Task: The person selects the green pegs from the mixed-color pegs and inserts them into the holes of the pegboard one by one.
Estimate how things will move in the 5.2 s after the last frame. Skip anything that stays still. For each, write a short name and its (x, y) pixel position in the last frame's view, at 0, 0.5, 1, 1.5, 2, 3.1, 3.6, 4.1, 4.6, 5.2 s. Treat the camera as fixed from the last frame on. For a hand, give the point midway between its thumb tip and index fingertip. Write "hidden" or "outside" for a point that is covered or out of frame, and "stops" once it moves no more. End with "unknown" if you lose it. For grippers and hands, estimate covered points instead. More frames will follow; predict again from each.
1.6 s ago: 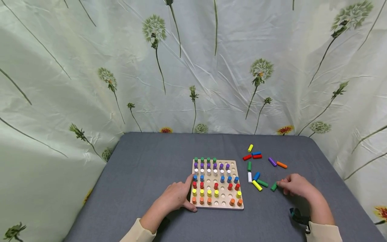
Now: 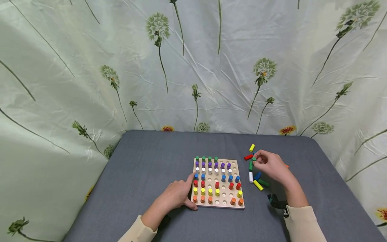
green peg: (255, 159) (245, 154) (234, 153) (227, 156) (224, 158) stops
right hand: (254, 162) (244, 157) (233, 155) (226, 158) (223, 160) (221, 161) (224, 155) (235, 151) (252, 156) (261, 162)

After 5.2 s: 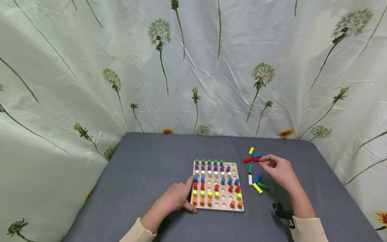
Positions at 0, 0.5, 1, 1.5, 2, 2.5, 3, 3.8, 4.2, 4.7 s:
green peg: (263, 186) (263, 186) (263, 186) (263, 186) (263, 184) (262, 177) (257, 168) (248, 160) (244, 158) (238, 157)
right hand: (260, 164) (259, 174) (260, 181) (261, 186) (261, 188) (262, 181) (258, 171) (248, 163) (244, 161) (238, 159)

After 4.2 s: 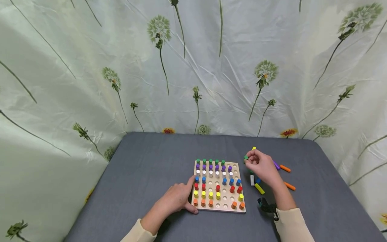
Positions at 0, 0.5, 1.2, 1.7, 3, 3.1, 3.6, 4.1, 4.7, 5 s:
green peg: (246, 159) (240, 157) (232, 160) (230, 162) stops
right hand: (246, 161) (240, 160) (232, 162) (230, 163) (229, 164) (229, 164) (230, 165) (246, 156) (254, 155) (254, 156)

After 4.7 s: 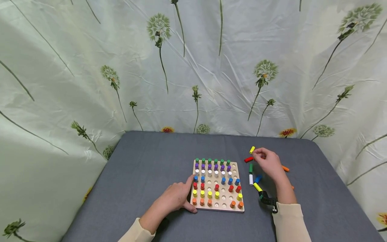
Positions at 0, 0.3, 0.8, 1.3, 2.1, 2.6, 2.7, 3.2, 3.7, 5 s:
green peg: (251, 168) (251, 168) (251, 168) (251, 168) (248, 167) (244, 162) (244, 161) (242, 159) (237, 160) (235, 162)
right hand: (253, 154) (253, 155) (257, 159) (254, 166) (248, 168) (243, 165) (243, 164) (242, 160) (236, 161) (235, 163)

